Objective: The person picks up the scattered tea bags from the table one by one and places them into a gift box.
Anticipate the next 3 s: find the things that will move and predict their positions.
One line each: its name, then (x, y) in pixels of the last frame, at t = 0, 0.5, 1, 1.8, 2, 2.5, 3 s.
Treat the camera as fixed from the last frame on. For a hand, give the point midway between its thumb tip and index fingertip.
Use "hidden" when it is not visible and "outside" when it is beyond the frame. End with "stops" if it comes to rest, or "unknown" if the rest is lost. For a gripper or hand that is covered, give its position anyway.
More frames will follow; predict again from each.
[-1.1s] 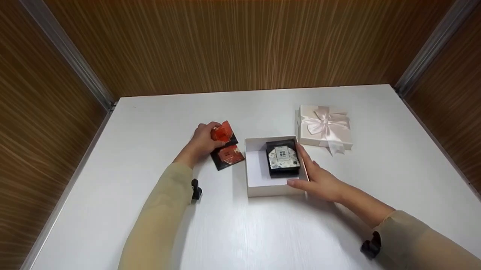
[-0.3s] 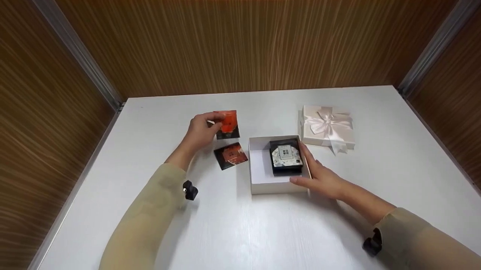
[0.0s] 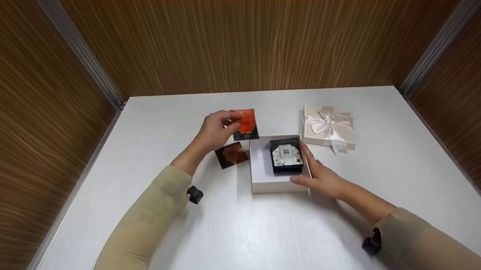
bright orange and black tea bag: (245, 124) (273, 141) (283, 152) (287, 152) stops
left hand: (245, 120) (273, 137) (285, 143) (290, 145) (290, 145) (287, 140) (245, 125)

